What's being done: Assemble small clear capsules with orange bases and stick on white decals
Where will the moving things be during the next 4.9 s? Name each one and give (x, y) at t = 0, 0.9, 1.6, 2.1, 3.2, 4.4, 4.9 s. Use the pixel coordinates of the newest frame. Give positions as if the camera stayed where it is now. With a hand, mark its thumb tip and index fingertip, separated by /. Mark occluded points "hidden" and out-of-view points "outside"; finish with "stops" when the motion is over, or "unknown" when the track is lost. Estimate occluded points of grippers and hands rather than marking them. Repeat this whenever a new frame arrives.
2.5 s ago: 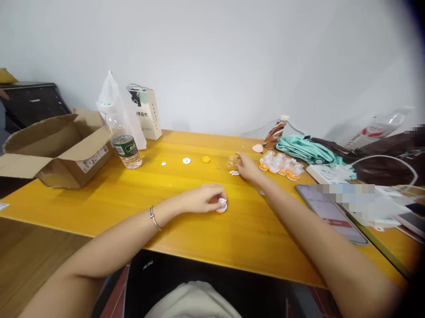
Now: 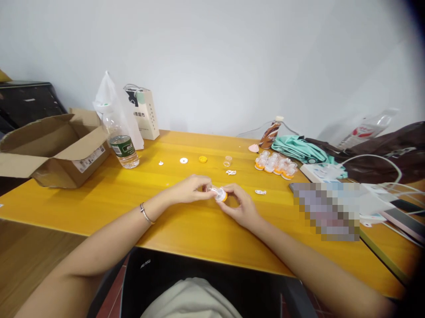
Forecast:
clear capsule dome: (216, 192) (218, 187) (219, 182) (219, 184) (219, 184) (219, 182) (219, 181)
left hand: (216, 194)/(205, 194) (220, 187)/(216, 183) (217, 184)/(217, 170) (219, 185)/(226, 175) (216, 183)/(218, 174) (225, 193)/(226, 186) (226, 191)/(225, 188)
right hand: (220, 201)/(222, 192) (219, 196)/(224, 191) (224, 191)/(225, 188) (225, 191)/(223, 190) (226, 187)/(225, 188) (225, 192)/(228, 189) (228, 188)/(230, 190)

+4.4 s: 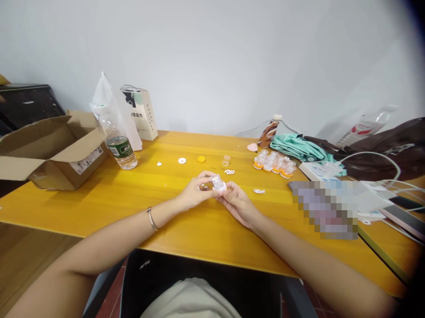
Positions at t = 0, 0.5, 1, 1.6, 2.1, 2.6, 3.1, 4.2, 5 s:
white and orange capsule base: (221, 188) (221, 188) (220, 187) (220, 187) (217, 186) (266, 168) (270, 169) hidden hidden
clear capsule dome: (217, 182) (217, 180) (216, 180) (216, 181) (216, 183) (264, 161) (269, 163) hidden hidden
white plastic disc: (182, 161) (182, 161) (182, 161) (182, 161) (182, 161) (182, 161) (182, 161) (182, 161) (206, 182)
left hand: (222, 193)/(223, 186) (223, 191)/(223, 188) (221, 190)/(222, 186) (224, 193)/(223, 186) (221, 194)/(218, 189) (217, 189)/(216, 186) (184, 163)/(183, 154) (209, 192)/(210, 190) (201, 182)/(204, 184)
right hand: (222, 192)/(226, 189) (226, 188)/(228, 189) (225, 183)/(222, 187) (225, 189)/(226, 185) (218, 191)/(221, 186) (260, 166)/(266, 167) (266, 168)/(275, 165) (256, 167)/(257, 166) (251, 170)/(250, 169)

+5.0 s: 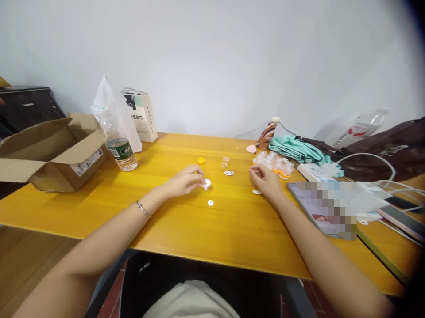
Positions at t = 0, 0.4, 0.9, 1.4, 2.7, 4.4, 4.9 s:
white plastic disc: (207, 183) (211, 203) (210, 204) (209, 204) (208, 202) (209, 199) (209, 198)
tiny white gear: hidden (166, 186) (166, 186) (165, 186) (207, 198) (209, 195) hidden
left hand: (202, 183)/(204, 185) (209, 202)/(210, 204) (164, 186)/(163, 183) (165, 186)/(165, 185) (208, 200)/(210, 200) stops
right hand: (250, 171)/(250, 170) (250, 172)/(250, 170) (247, 172)/(246, 171) (215, 204)/(215, 197) (209, 206)/(209, 200) (212, 201)/(209, 198) (212, 202)/(208, 202)

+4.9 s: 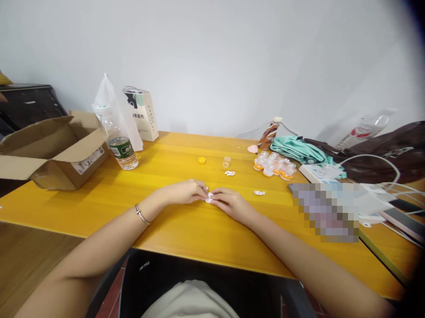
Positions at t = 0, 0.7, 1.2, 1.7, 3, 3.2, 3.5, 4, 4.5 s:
tiny white gear: (203, 186) (203, 186) (203, 186) (210, 194) (208, 196) hidden hidden hidden hidden
tiny white gear: (207, 188) (207, 188) (207, 188) (207, 188) (207, 188) (207, 188) (207, 188) (208, 187) (216, 187)
left hand: (205, 199)/(211, 202) (199, 185)/(204, 183) (204, 187)/(206, 188) (209, 198)/(210, 198) (208, 199)/(208, 199) (207, 199)/(209, 199) (207, 187)/(208, 187) (207, 186)/(208, 187) (215, 189)/(215, 187)
right hand: (213, 202)/(209, 201) (213, 201)/(209, 201) (212, 203)/(209, 192) (212, 202)/(209, 194) (212, 202)/(210, 194) (212, 202)/(210, 194) (212, 203)/(210, 194) (214, 194)/(214, 187) (217, 190)/(215, 187)

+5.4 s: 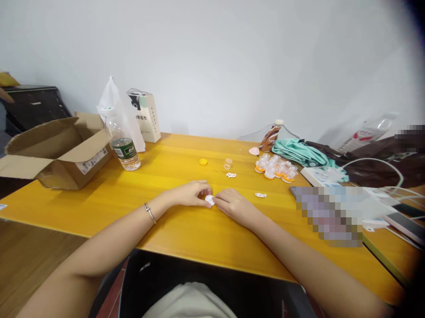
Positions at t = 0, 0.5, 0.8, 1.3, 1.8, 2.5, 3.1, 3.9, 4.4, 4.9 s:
white plastic disc: (210, 201) (210, 200) (210, 198) (215, 194) (216, 192) (217, 189) (216, 191) (218, 186) (216, 188) (215, 191)
orange plastic disc: (203, 162) (203, 162) (203, 162) (203, 162) (203, 162) (203, 162) (206, 169) (211, 180) (211, 181) (214, 186)
left hand: (211, 207)/(210, 199) (211, 206)/(211, 198) (208, 202)/(217, 196) (213, 199)/(222, 188) (213, 195)/(221, 188) (214, 196)/(217, 182) (210, 167)/(213, 165) (211, 178)/(214, 176) (211, 180)/(215, 176) (216, 190)/(219, 183)
right hand: (217, 204)/(214, 204) (217, 205)/(214, 205) (221, 197)/(216, 195) (221, 192)/(220, 188) (222, 192)/(220, 182) (219, 195)/(218, 186) (219, 196)/(218, 186) (219, 191)/(220, 183) (218, 193)/(216, 182) (218, 193)/(216, 185)

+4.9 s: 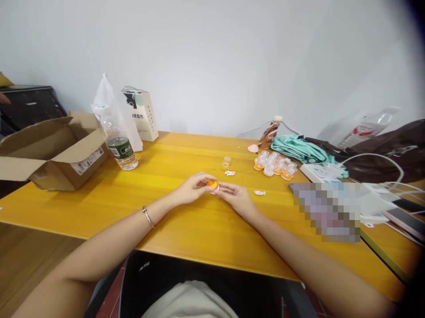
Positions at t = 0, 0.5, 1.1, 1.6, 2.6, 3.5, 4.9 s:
white plastic disc: (214, 189) (213, 191) (212, 192) (207, 198) stops
orange plastic disc: (212, 185) (213, 188) (211, 189) (207, 195) stops
white patterned decal: (260, 192) (260, 192) (260, 192) (260, 192) (244, 191) (228, 189) (225, 190)
white patterned decal: (228, 172) (228, 172) (228, 172) (228, 172) hidden (212, 176) (212, 175)
white patterned decal: (232, 174) (232, 174) (232, 174) (232, 174) (232, 174) (232, 174) (210, 185)
left hand: (214, 188)/(217, 181) (214, 194)/(216, 185) (213, 196)/(217, 188) (207, 201)/(211, 195) (232, 180)/(235, 182) (208, 177)/(212, 177) (212, 185)/(212, 183)
right hand: (216, 192)/(214, 184) (214, 196)/(213, 186) (214, 197)/(217, 186) (247, 182)/(252, 180) (242, 192)/(244, 191) (227, 188)/(228, 190) (225, 190)/(225, 190)

